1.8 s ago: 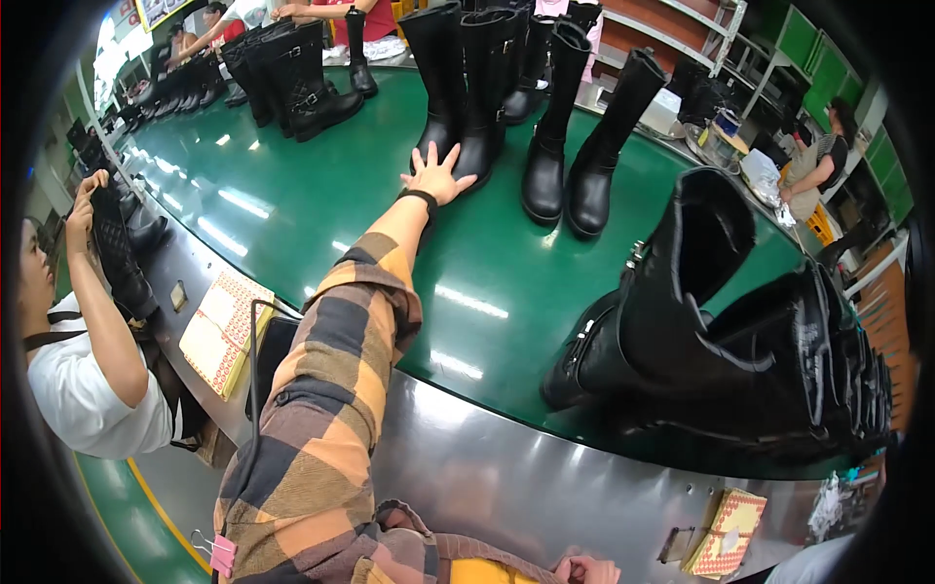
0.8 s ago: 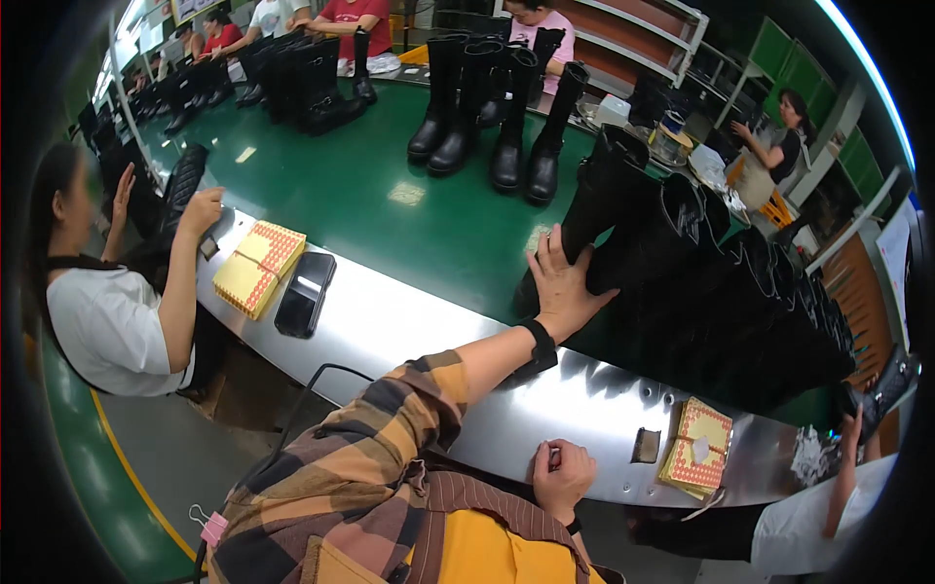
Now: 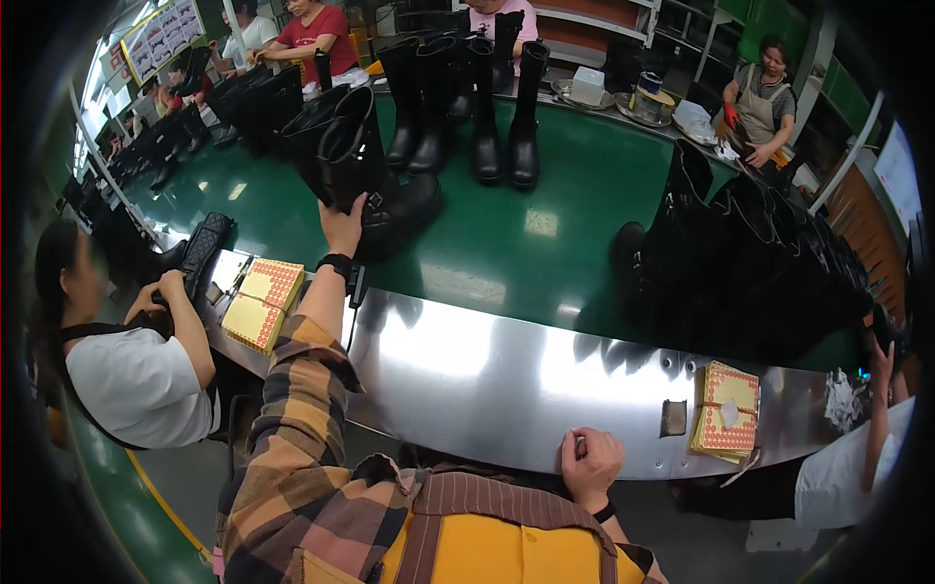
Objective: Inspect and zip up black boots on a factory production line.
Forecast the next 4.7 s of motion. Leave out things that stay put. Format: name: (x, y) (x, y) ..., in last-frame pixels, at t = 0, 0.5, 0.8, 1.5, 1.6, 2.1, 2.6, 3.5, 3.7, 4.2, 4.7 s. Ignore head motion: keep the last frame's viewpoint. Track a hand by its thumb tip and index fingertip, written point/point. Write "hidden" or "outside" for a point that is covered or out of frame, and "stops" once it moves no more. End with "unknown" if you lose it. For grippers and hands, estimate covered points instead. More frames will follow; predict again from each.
black quilted boot: (665, 241) (665, 241) (665, 241) (666, 246) (649, 249) (591, 337) (447, 302) (449, 311) (451, 307) (437, 331) (450, 359)
black quilted boot: (698, 255) (698, 255) (698, 255) (701, 266) (693, 269) (698, 355) (702, 347) (707, 372) stops
left hand: (373, 194)/(359, 193) (417, 245)/(408, 244) (501, 321)/(503, 327) (515, 325)/(516, 316) (524, 346)/(511, 298) (565, 433)/(547, 335) (474, 370)/(475, 350) (465, 364)/(454, 309) (471, 367)/(458, 313) (460, 480)/(487, 444) (358, 497)/(389, 501)
right hand: (575, 435)/(578, 437) (573, 433)/(577, 436) (622, 399)/(643, 374) (700, 216)/(728, 196) (696, 236)/(731, 216) (631, 481)/(712, 440) (656, 406)/(670, 395) (534, 395)/(526, 383) (524, 397)/(516, 380) (498, 370)/(532, 326) (548, 334)/(545, 370)

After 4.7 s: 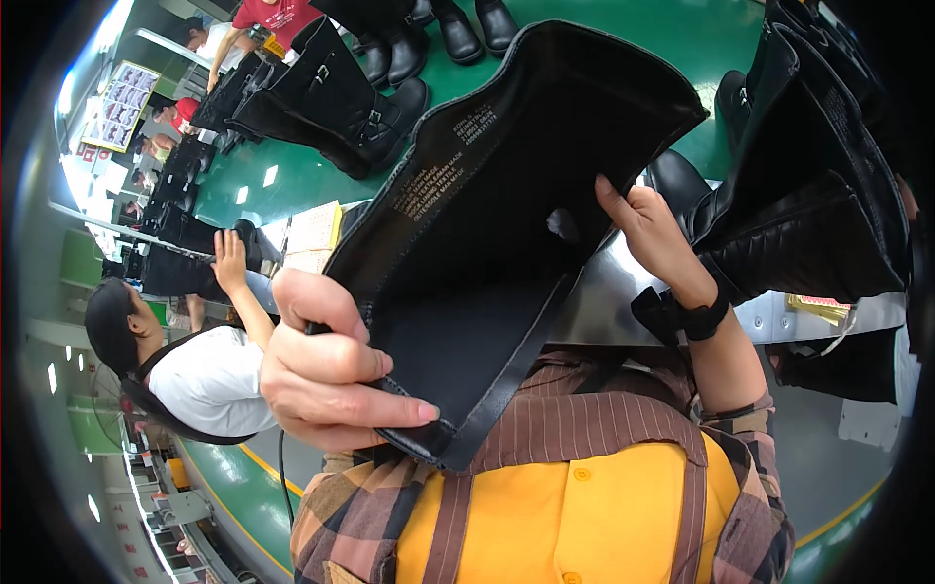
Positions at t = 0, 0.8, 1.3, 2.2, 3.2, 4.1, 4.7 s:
black quilted boot: (489, 234) (460, 195) (458, 188) (470, 180) (499, 208) (433, 177) (432, 164)
left hand: (394, 414)/(421, 412) (543, 278)/(528, 257) (550, 284)/(544, 266) (471, 296)/(284, 220) (575, 309)/(560, 276) (525, 273)/(503, 236) (319, 142)/(383, 113)
right hand: (594, 179)/(604, 224) (566, 276)/(573, 292) (565, 255)/(563, 286) (528, 221)/(526, 255) (581, 196)/(569, 264) (627, 243)/(640, 212) (460, 82)/(460, 62)

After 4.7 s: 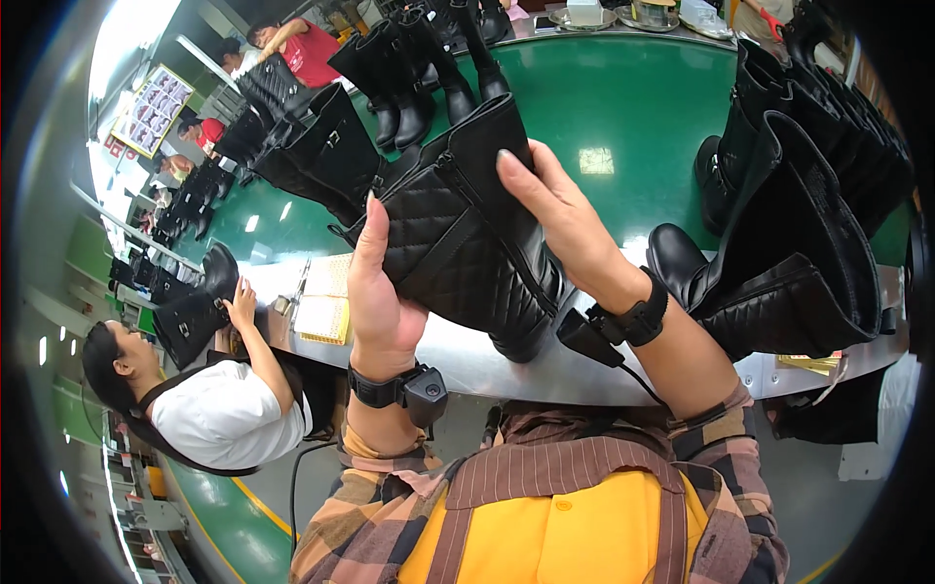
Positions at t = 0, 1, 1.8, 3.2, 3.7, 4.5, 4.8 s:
black quilted boot: (460, 234) (458, 243) (458, 243) (458, 243) (457, 243) (493, 292) (471, 278)
black quilted boot: (774, 255) (774, 255) (768, 267) (766, 258) (744, 255) (734, 284) (759, 275)
left hand: (367, 206)/(424, 186) (356, 350)/(262, 339) (659, 337)/(648, 322) (571, 387)/(548, 386) (549, 337)/(541, 302) (550, 320)/(581, 298) (564, 330)/(583, 316)
right hand: (494, 165)/(492, 141) (733, 459)/(819, 380) (802, 365)/(888, 336) (690, 360)/(698, 319) (653, 352)/(662, 316) (691, 337)/(659, 311) (665, 336)/(657, 316)

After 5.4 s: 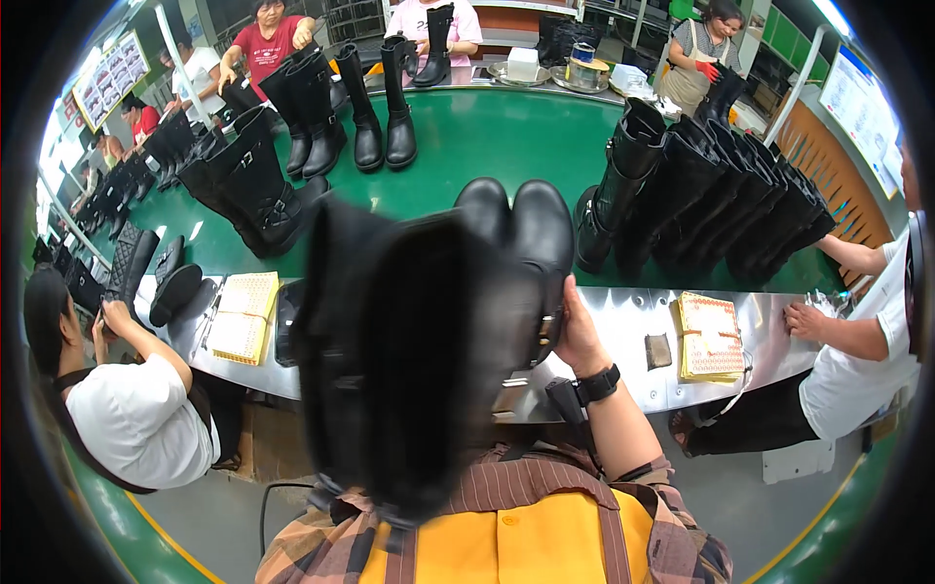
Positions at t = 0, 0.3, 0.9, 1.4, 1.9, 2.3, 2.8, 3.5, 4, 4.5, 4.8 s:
black quilted boot: (373, 328) (638, 346) (432, 199) (412, 213) (411, 212) (454, 216) (498, 257) (496, 210) (518, 91) (522, 112) (512, 105)
black quilted boot: (489, 321) (561, 248) (533, 189) (521, 193) (519, 194) (541, 211) (562, 263) (542, 240) (467, 89) (482, 108) (472, 103)
left hand: (470, 336)/(473, 296) (466, 299)/(484, 283) (393, 301)/(432, 285) (375, 308)/(407, 292) (378, 322)/(395, 300) (399, 323)/(445, 311) (429, 330)/(465, 326) (418, 282)/(470, 285) (413, 291)/(435, 293) (419, 300)/(438, 301) (418, 297)/(436, 298)
right hand: (567, 284)/(535, 275) (583, 289)/(547, 283) (580, 293)/(540, 284) (562, 288)/(528, 277) (553, 305)/(521, 289) (525, 321)/(505, 307) (632, 250)/(673, 63) (535, 103)/(528, 85) (507, 13)/(536, 14) (501, 59)/(509, 48) (497, 49)/(503, 32)

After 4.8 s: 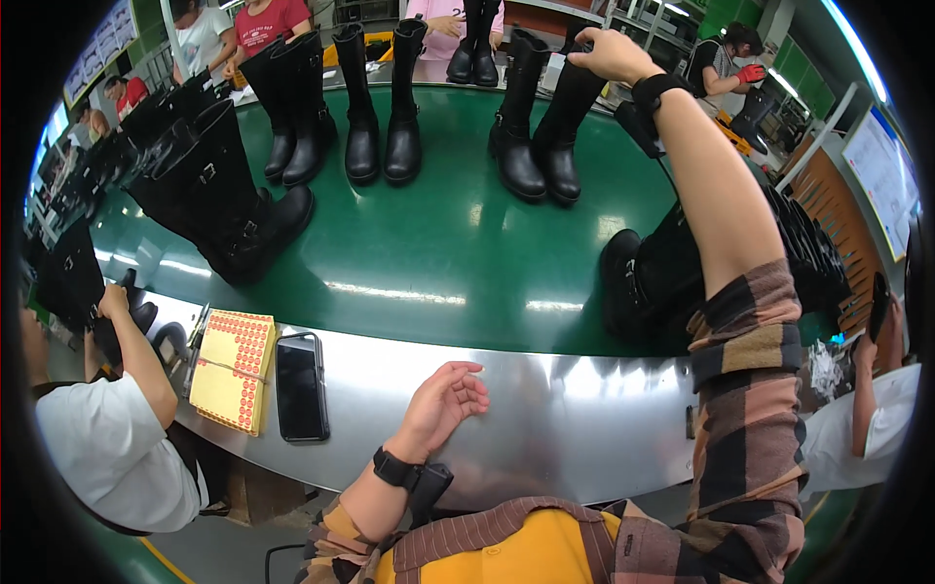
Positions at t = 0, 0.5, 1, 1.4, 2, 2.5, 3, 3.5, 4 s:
black quilted boot: (562, 124) (548, 101) stops
black quilted boot: (519, 117) (519, 117) (519, 117) (519, 117) (511, 117) (477, 189) (457, 340) (422, 365) (408, 373)
left hand: (459, 370)/(479, 369) (461, 359)/(481, 359) (452, 356)/(480, 354) (458, 357)/(484, 358) (472, 373)/(491, 372) (402, 337)/(442, 333) (393, 329)/(428, 316) (401, 329)/(414, 320) (404, 328)/(416, 323)
right hand: (570, 59)/(574, 38) (649, 392)/(659, 379) (617, 452)/(629, 456) (560, 350)/(548, 354) (530, 167)/(530, 186) (532, 269)/(518, 292) (541, 384)/(548, 356) (459, 358)/(469, 353) (456, 361)/(465, 348)

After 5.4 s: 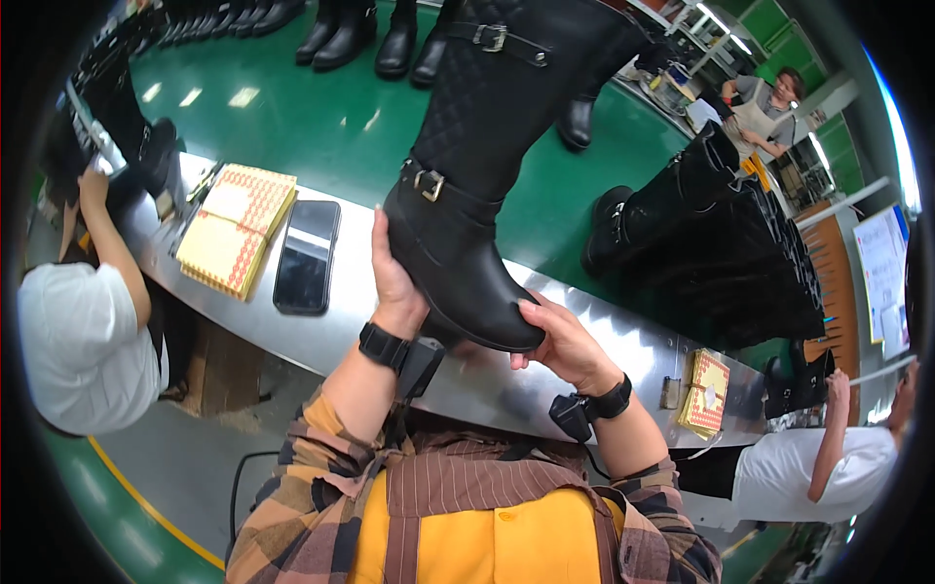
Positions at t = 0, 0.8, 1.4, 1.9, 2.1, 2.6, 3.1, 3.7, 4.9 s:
black quilted boot: (482, 153) (547, 56) (627, 71) (627, 71) (627, 71) (627, 71) (627, 71) (627, 71) hidden
black quilted boot: hidden (657, 184) (657, 184) (657, 184) (657, 171) (649, 163) (661, 294) (663, 319) (586, 284)
black quilted boot: hidden (688, 190) (688, 190) (688, 190) (696, 179) (690, 204) (710, 325) (725, 357) (732, 357)
left hand: (375, 211)/(423, 192) (424, 248)/(445, 250) (423, 236)/(442, 239) (595, 294)/(600, 255) (650, 280)/(643, 221) (651, 218)/(635, 208) (632, 395)/(652, 343) (722, 203)/(710, 146) (542, 266)/(555, 220)
right hand: (526, 301)/(500, 300) (526, 106)/(525, 117) (555, 295)/(542, 286) (614, 404)/(616, 402) (612, 404)/(614, 403) (612, 406)/(615, 405) (586, 382)/(638, 341) (645, 397)/(652, 385) (637, 397)/(648, 379)

